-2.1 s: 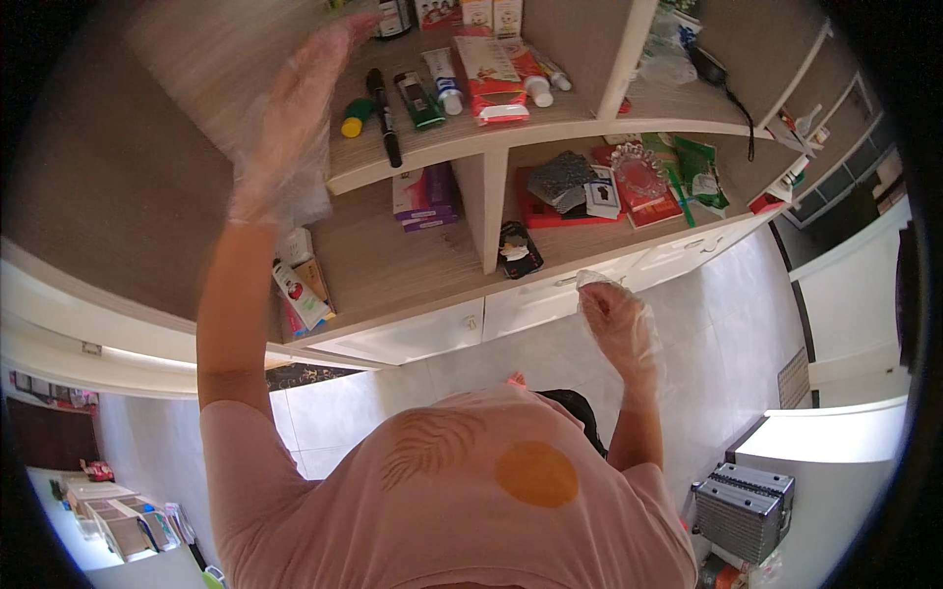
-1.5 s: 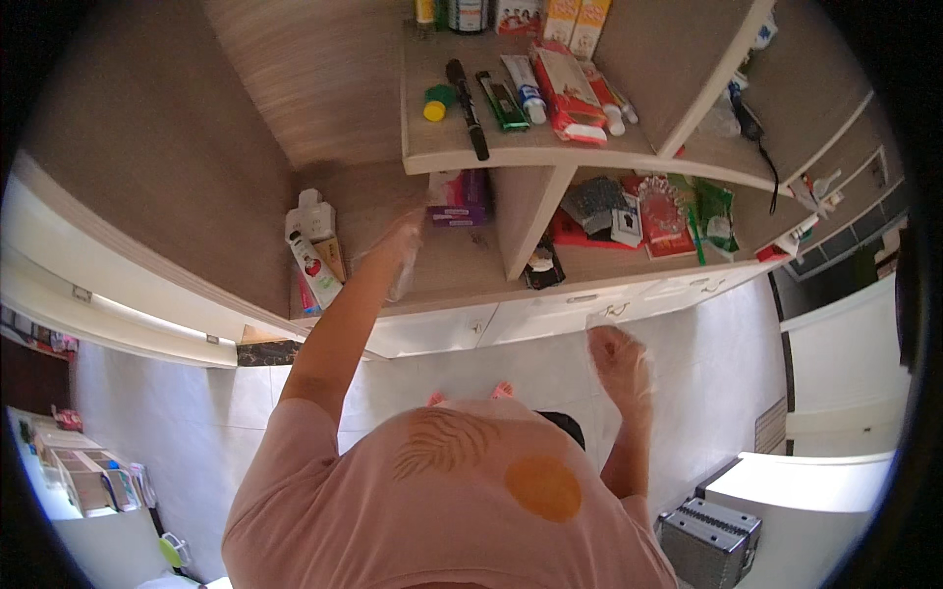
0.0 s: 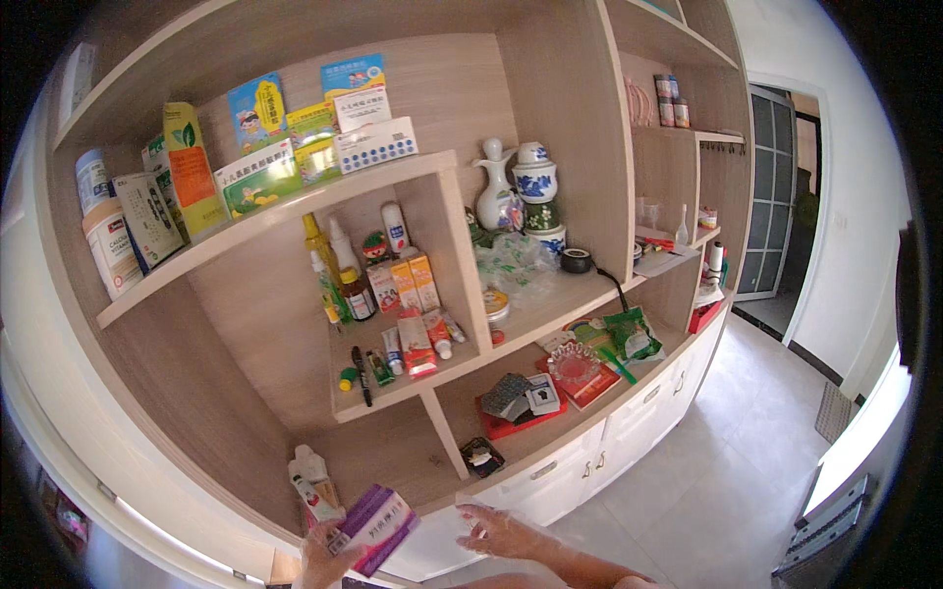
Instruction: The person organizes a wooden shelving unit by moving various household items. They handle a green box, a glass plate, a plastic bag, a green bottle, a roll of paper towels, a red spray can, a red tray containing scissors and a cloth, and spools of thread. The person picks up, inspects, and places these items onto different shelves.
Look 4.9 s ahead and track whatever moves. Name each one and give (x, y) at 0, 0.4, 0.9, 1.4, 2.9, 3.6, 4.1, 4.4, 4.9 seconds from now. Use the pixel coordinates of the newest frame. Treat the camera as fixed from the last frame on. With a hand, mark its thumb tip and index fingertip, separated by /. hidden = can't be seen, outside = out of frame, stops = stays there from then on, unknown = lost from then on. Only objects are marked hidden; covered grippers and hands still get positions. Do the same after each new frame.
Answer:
purple and white medicine box: (373, 530) (539, 572) (570, 564) (576, 552) (379, 124) (374, 120) (365, 124) (363, 126) (359, 135)
left hand: (364, 550)/(339, 523) outside/(497, 568) (562, 578)/(537, 561) (530, 579)/(491, 562) outside/(397, 585) (396, 582)/(404, 581) (400, 579)/(406, 577) (400, 574)/(407, 572) (413, 583)/(416, 579)
right hand: (459, 541)/(461, 512) (564, 565)/(545, 535) (593, 556)/(572, 541) (608, 528)/(583, 515) (424, 116)/(428, 110) (427, 125)/(426, 126) (410, 132)/(414, 122) (401, 128)/(398, 124) (389, 145)/(403, 136)

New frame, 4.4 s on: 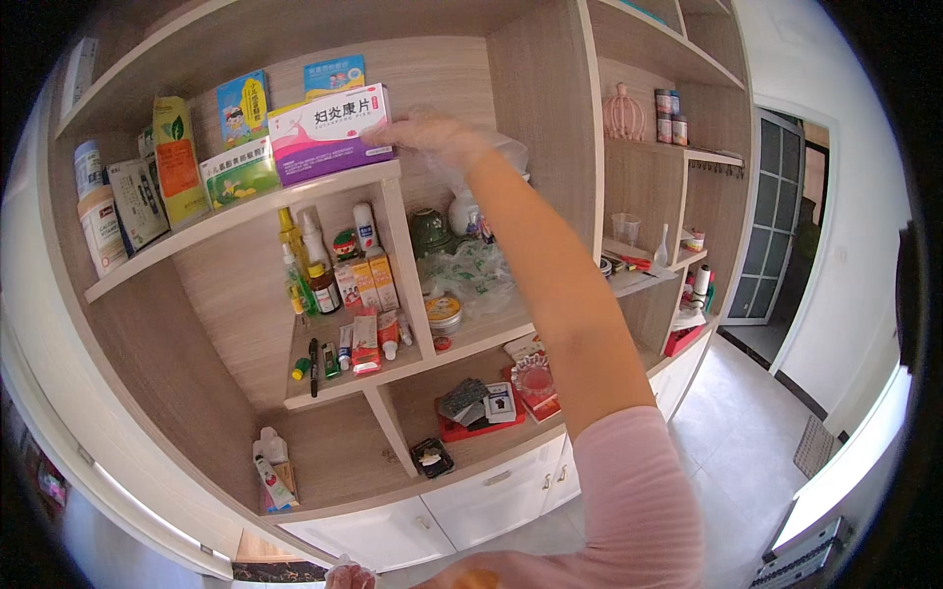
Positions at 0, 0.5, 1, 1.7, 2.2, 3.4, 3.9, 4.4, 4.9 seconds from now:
green hand fan with booklet: (569, 353) (569, 353) (569, 353) (569, 353) (569, 353) (569, 353) (569, 353) (576, 355) (600, 339)
green and white pouch: (604, 353) (604, 353) (604, 353) (604, 353) (604, 353) (598, 376) (615, 344) (621, 338) (621, 338)
left hand: (340, 559)/(347, 558) (350, 569)/(355, 565) (352, 567)/(358, 567) (434, 521)/(436, 520) (503, 501)/(505, 501) (577, 436)/(576, 436) (583, 402)/(584, 395) (568, 401)/(572, 392) (572, 401)/(572, 391)
right hand: (364, 137)/(368, 132) (359, 151)/(377, 142) (372, 157)/(380, 142) (597, 426)/(589, 424) (546, 385)/(547, 394) (621, 367)/(620, 366) (616, 365)/(617, 364) (571, 379)/(571, 386) (604, 357)/(602, 356)

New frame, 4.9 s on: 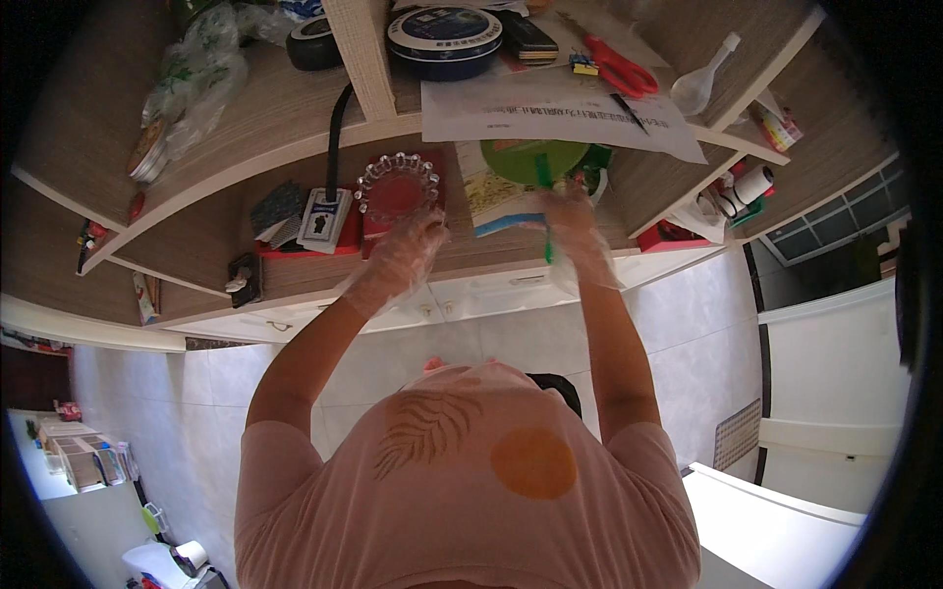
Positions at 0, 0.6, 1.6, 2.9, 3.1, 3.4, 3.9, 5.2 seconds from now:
clear glass dish with beaded rim: (398, 190) (398, 190) (398, 190) (394, 194) (417, 186) (459, 208) (480, 235) (164, 369)
green hand fan with booklet: (530, 163) (541, 202) (493, 222) (246, 416) (248, 418) (244, 404) (247, 392) (180, 370)
left hand: (435, 246)/(441, 231) (484, 262)/(489, 239) (482, 290)/(475, 258) (289, 436)/(289, 428) (284, 437)/(285, 429) (281, 426)/(283, 416) (281, 415)/(280, 403) (197, 401)/(196, 391)
right hand: (526, 194)/(529, 188) (545, 268)/(546, 257) (529, 303)/(534, 294) (433, 187)/(435, 190) (468, 185)/(471, 183) (514, 205)/(524, 200) (515, 244)/(520, 236) (270, 336)/(295, 257)

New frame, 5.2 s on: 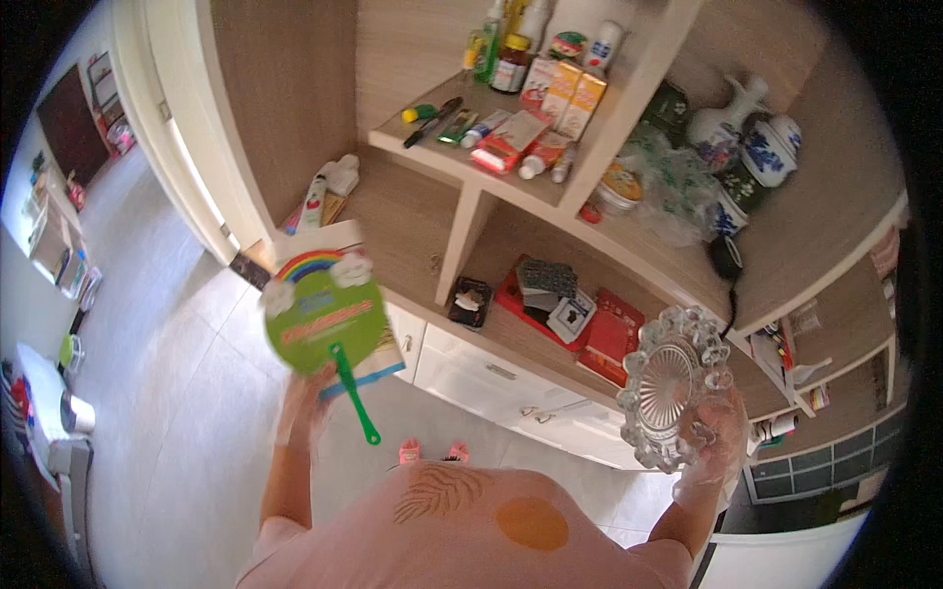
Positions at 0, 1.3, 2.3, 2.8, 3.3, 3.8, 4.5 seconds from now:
clear glass dish with beaded rim: (670, 389) (617, 385) (534, 358) (749, 317) (703, 231) (748, 338) (744, 263)
green hand fan with booklet: (324, 314) (401, 229) stops
clear plastic bag with green print: (666, 184) (666, 184) (678, 428) (661, 377) (744, 378) stops
left hand: (329, 360)/(327, 347) (521, 410)/(531, 412) (471, 390)/(477, 388) (645, 357)/(656, 298) (647, 177)/(655, 183) (645, 286)/(651, 303) (626, 344)/(630, 328)
right hand: (706, 404)/(704, 369) (688, 224)/(711, 185) (672, 412)/(673, 398) (660, 366)/(670, 354) (648, 416)/(648, 399) (716, 378)/(684, 342) (745, 281)/(732, 272)

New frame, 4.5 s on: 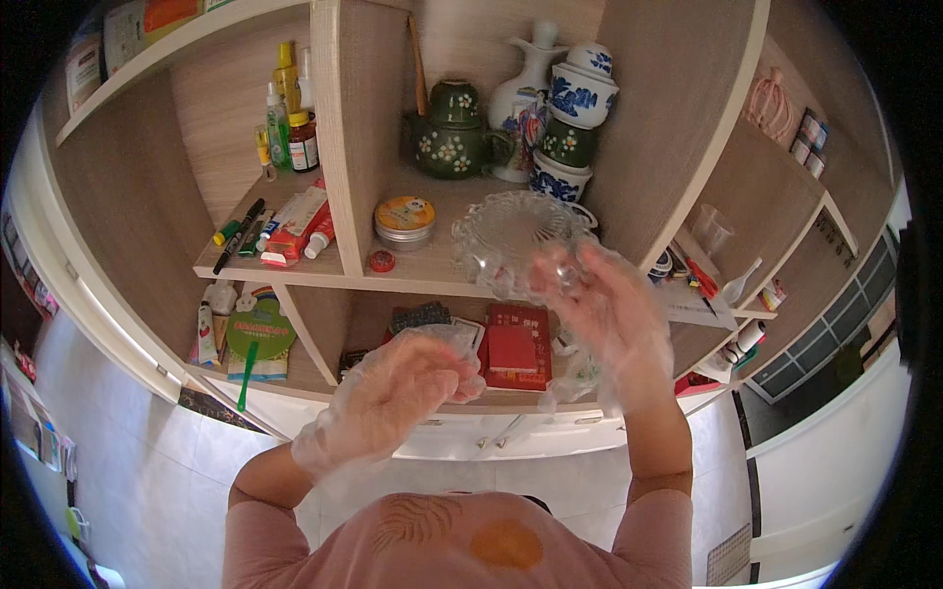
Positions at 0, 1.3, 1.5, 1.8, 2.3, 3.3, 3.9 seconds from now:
clear glass dish with beaded rim: (523, 244) (504, 235) (500, 235) (502, 230) (499, 223) (508, 241) (511, 239)
left hand: (446, 383)/(455, 361) (481, 275)/(495, 253) (478, 274)/(482, 256) (476, 267)/(486, 243) (502, 268)/(501, 235) (507, 271)/(493, 220) (500, 271)/(486, 215)
right hand: (589, 246)/(572, 244) (554, 253)/(560, 232) (558, 266)/(559, 231) (547, 299)/(546, 269) (570, 376)/(565, 352) (538, 270)/(541, 236) (529, 265)/(528, 238)

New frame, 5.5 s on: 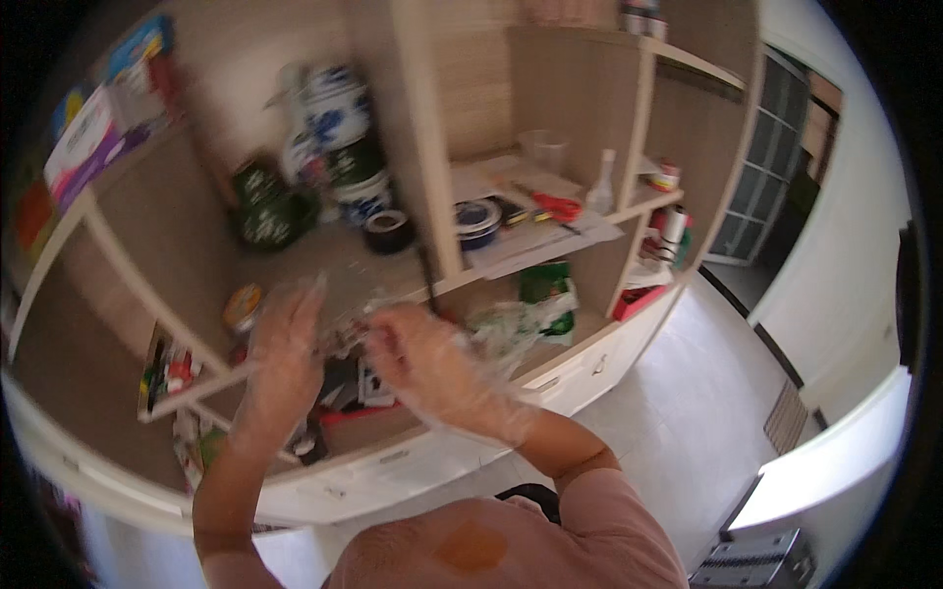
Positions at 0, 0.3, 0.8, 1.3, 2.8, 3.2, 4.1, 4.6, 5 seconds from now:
clear glass dish with beaded rim: (346, 306) (321, 372) (279, 502) (248, 544) (256, 539) (256, 538) (258, 530) (407, 524) (587, 506)
small green tube: (162, 370) (162, 370) (162, 370) (162, 370) (200, 347) (213, 339) (172, 360) hidden hidden
left hand: (308, 338)/(320, 288) (312, 401)/(310, 357) (286, 522)/(279, 503) (257, 569)/(246, 537) (262, 566)/(254, 536) (262, 565)/(256, 536) (263, 545)/(242, 523) (372, 521)/(372, 498) (538, 485)/(555, 493)
right hand: (381, 343)/(384, 320) (412, 400)/(412, 381) (303, 500)/(288, 496) (161, 377)/(154, 363) (191, 344)/(191, 339) (197, 323)/(198, 325) (251, 549)/(262, 544) (430, 533)/(415, 529) (612, 524)/(596, 518)

